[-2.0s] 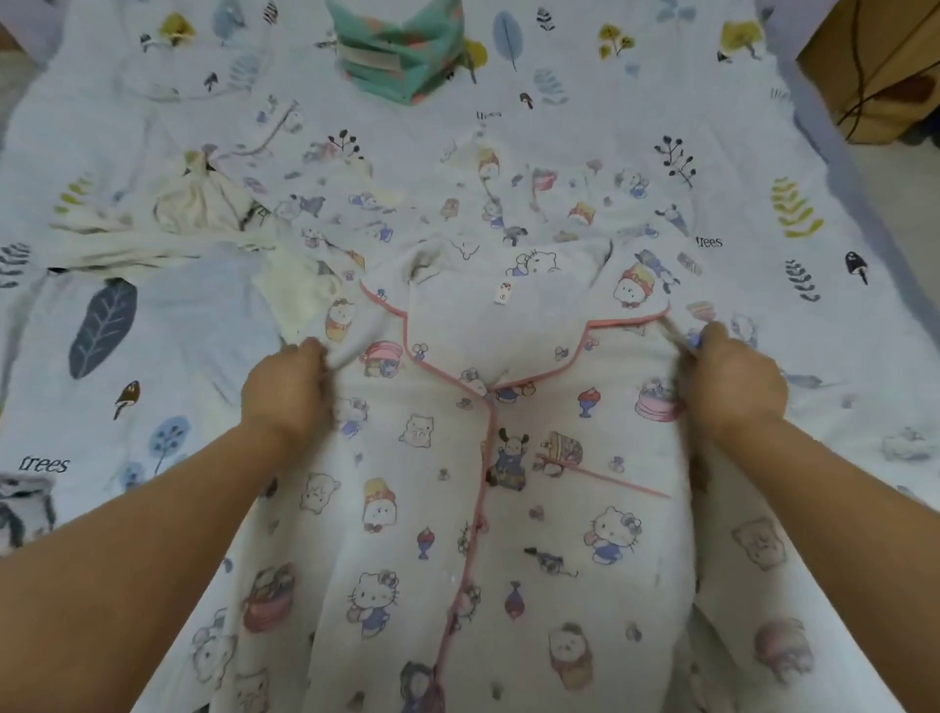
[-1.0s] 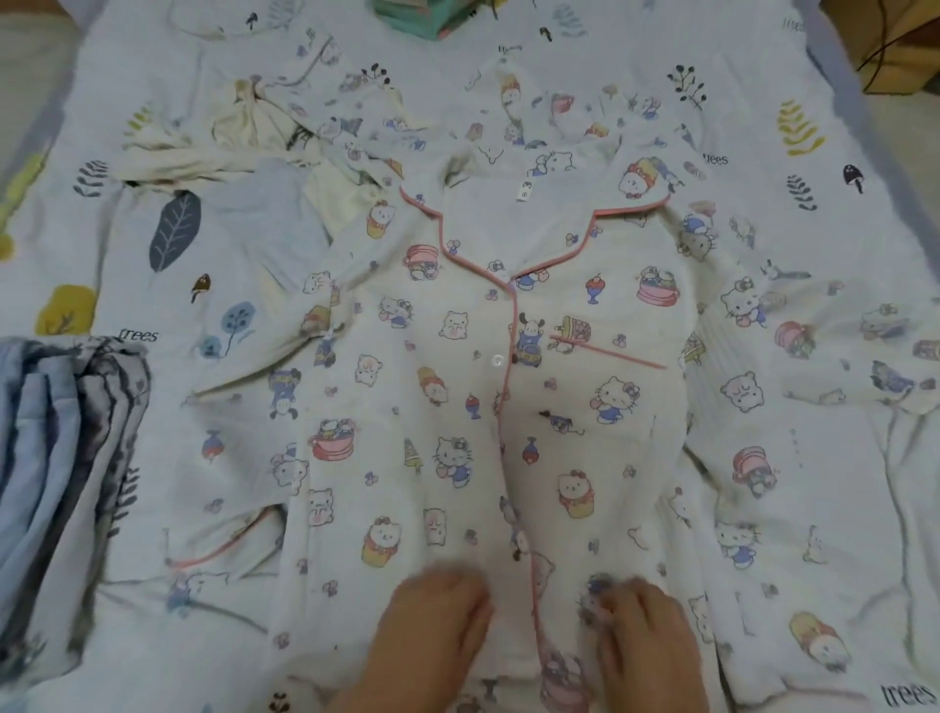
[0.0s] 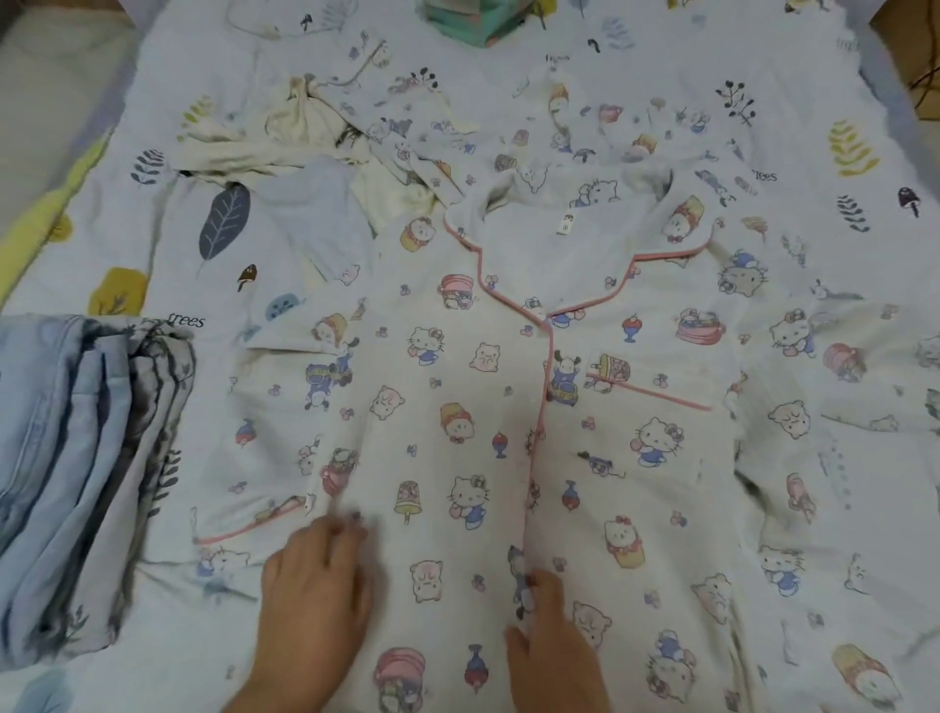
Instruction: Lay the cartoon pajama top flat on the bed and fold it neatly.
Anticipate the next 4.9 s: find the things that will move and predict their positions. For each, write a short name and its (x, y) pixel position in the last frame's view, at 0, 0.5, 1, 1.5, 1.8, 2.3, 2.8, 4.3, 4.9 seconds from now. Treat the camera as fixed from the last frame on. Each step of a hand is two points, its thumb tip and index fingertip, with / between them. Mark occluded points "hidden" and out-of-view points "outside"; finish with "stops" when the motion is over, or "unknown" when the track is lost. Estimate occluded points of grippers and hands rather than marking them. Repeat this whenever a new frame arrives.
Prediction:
cartoon pajama top with pink trim: (529, 456) (532, 451) (548, 429) (542, 435) (544, 428) (540, 408) (519, 410) (583, 426) (529, 420)
left hand: (361, 575)/(357, 539) (209, 452)/(207, 427) (525, 471)/(573, 480) (422, 387)/(418, 324) (407, 315)/(426, 304) (458, 224)/(437, 201) (357, 294)/(346, 293) (738, 434)/(755, 454) (459, 461)/(442, 453)
right hand: (501, 610)/(513, 562) (520, 556)/(542, 519) (541, 444)/(506, 440) (582, 510)/(635, 457) (557, 590)/(560, 537) (656, 562)/(637, 519) (612, 545)/(606, 506) (867, 492)/(904, 502) (633, 443)/(621, 420)

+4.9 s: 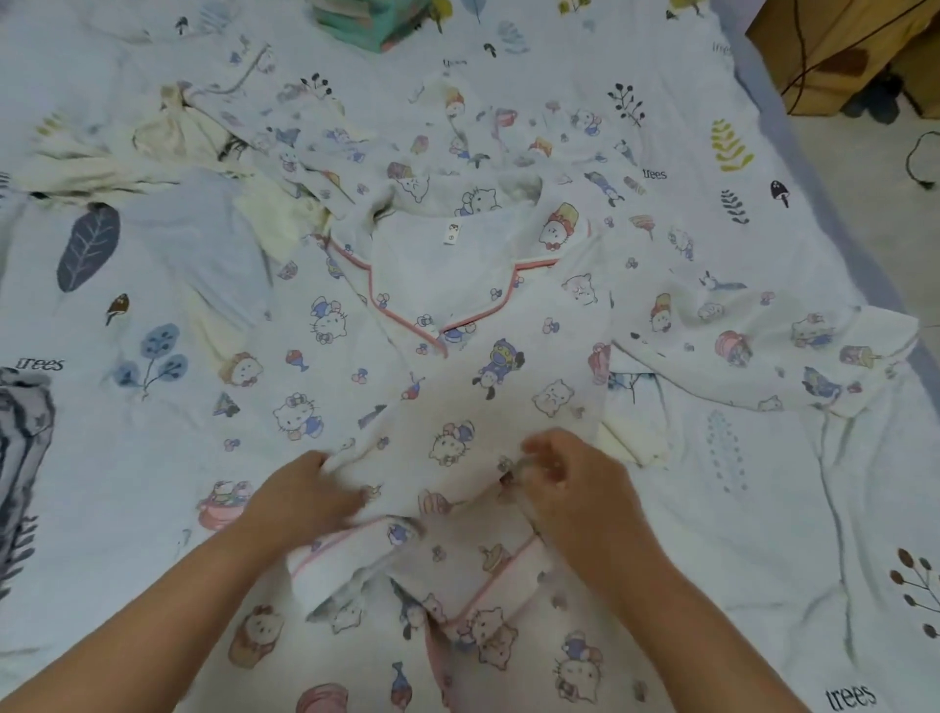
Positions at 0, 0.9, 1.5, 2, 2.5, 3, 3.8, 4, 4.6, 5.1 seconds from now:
cartoon pajama top with pink trim: (426, 441) (443, 446) (433, 454) (433, 467) (420, 480) (428, 470) (426, 455) (432, 429) (447, 355) (454, 327)
left hand: (361, 490)/(344, 483) (278, 529)/(277, 511) (372, 595)/(363, 541) outside outside (232, 617)/(258, 577) (206, 649)/(249, 612) unknown
right hand: (522, 457)/(511, 433) (588, 380)/(619, 358) (460, 582)/(463, 557) outside/(431, 683) (398, 669)/(431, 596) (517, 665)/(488, 578) (594, 639)/(578, 638) unknown

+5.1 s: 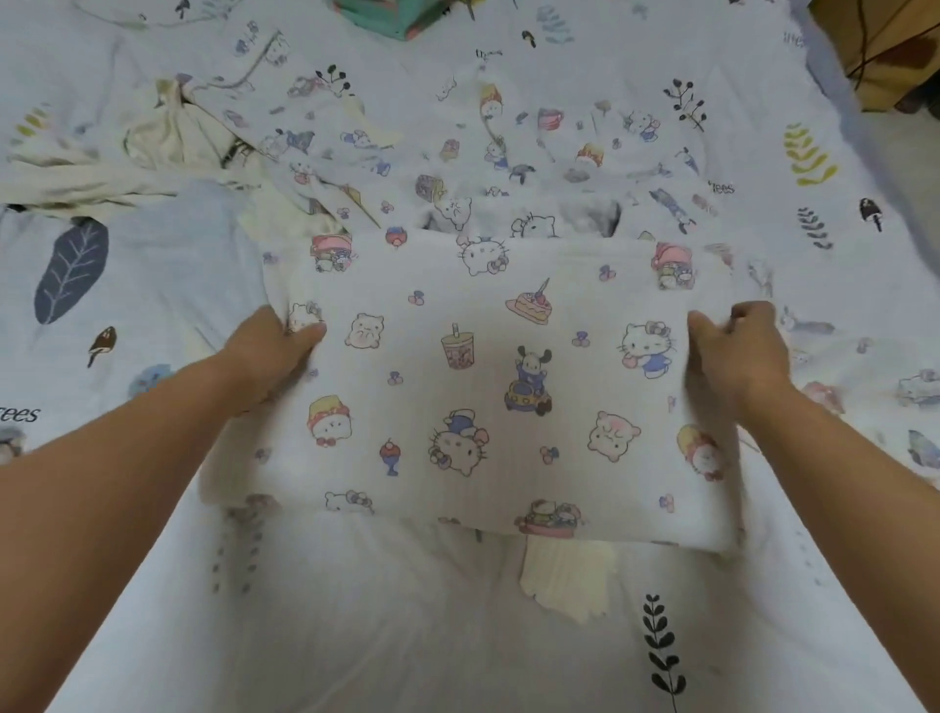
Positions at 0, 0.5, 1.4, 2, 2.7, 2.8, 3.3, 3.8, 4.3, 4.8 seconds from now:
cartoon pajama top with pink trim: (492, 375) (490, 386) (431, 626) (445, 575) (445, 570) (446, 567) (382, 674) (256, 621) (234, 608) (257, 594)
left hand: (320, 322)/(294, 336) (282, 400)/(270, 413) (123, 533)/(122, 563) (452, 621)/(437, 527) (482, 652)/(460, 567) (489, 677)/(479, 590) (391, 549)/(469, 503) (83, 574)/(162, 572) (179, 611)/(192, 545) (221, 519)/(238, 478)
right hand: (693, 309)/(730, 307) (658, 463)/(661, 465) (713, 516)/(725, 571) (482, 601)/(505, 519) (660, 657)/(719, 623) (646, 680)/(670, 671) outside/(459, 614) outside outside/(279, 601) (242, 708)/(279, 584)

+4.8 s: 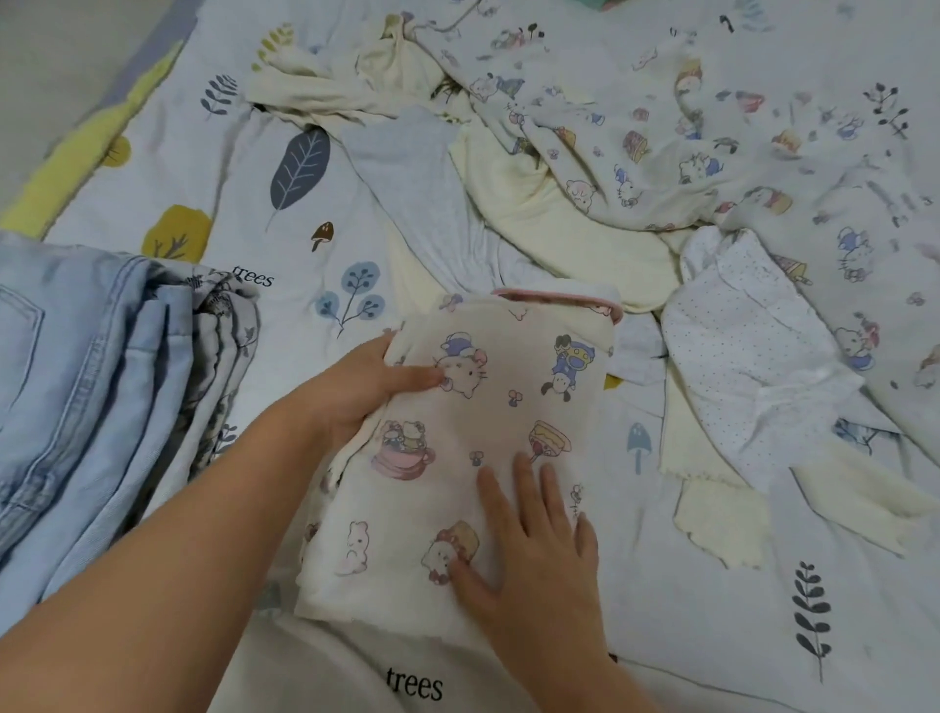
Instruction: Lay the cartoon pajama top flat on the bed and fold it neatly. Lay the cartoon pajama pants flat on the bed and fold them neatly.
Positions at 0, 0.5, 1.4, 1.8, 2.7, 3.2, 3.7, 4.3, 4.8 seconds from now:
cartoon pajama top with pink trim: (463, 463) (458, 477) (458, 478) (285, 426) (110, 454) (130, 456) (108, 449) (25, 400) (25, 400)
left hand: (443, 393)/(444, 367) (441, 433)/(405, 374) (359, 476)/(300, 342) unknown
right hand: (449, 550)/(483, 459) (490, 475)/(533, 422) (550, 486)/(589, 377) (184, 430)/(232, 164) outside/(11, 354) outside outside outside/(34, 459) (859, 407)/(791, 377)

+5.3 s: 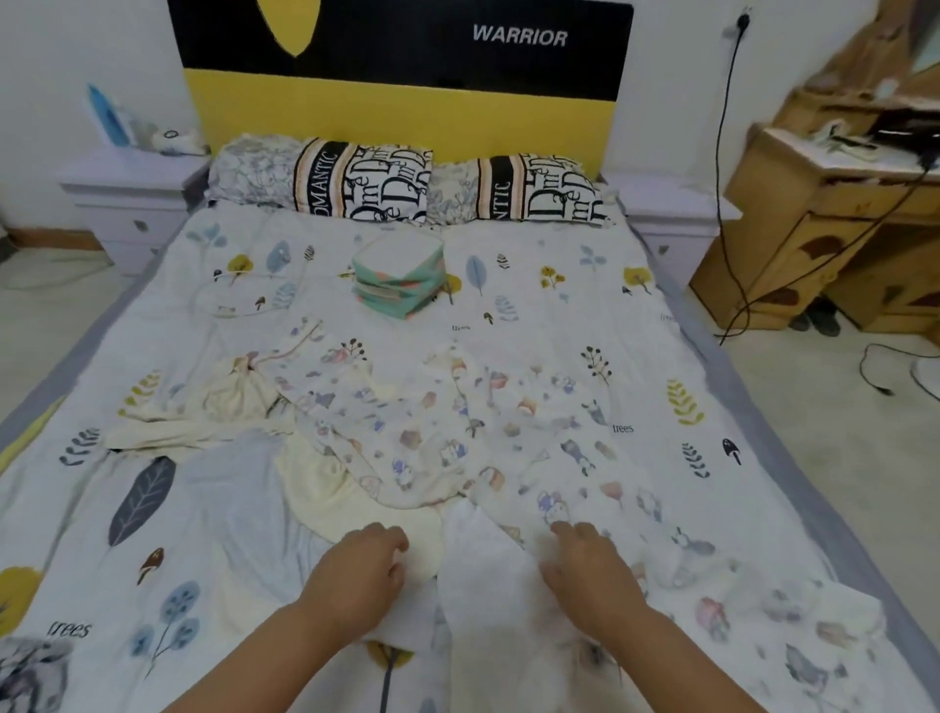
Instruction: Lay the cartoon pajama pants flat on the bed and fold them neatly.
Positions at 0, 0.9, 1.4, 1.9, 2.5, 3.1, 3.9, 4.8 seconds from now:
cartoon pajama pants: (536, 463) (526, 507) (488, 502) (466, 483) outside outside outside outside
left hand: (402, 547)/(412, 531) (452, 482)/(446, 488) (451, 522)/(459, 523) (226, 300)/(248, 302) unknown
right hand: (542, 550)/(549, 515) (479, 616)/(485, 594) (470, 426)/(467, 455) (536, 534)/(469, 368) unknown

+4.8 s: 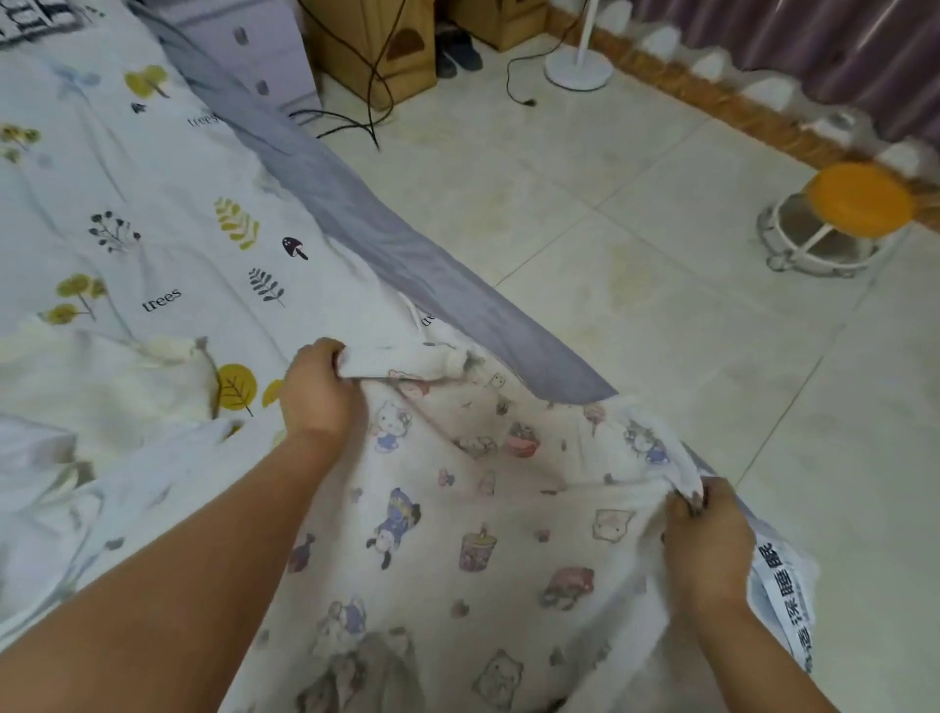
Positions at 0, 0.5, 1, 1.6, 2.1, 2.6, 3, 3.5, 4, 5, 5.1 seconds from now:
cartoon pajama pants: (470, 559) (389, 603) (331, 676) outside outside outside outside outside outside outside outside
left hand: (338, 369)/(338, 349) (397, 540)/(400, 491) outside outside outside outside outside outside outside outside outside
right hand: (677, 501)/(681, 490) (478, 634)/(486, 549) outside outside outside outside outside outside outside outside outside

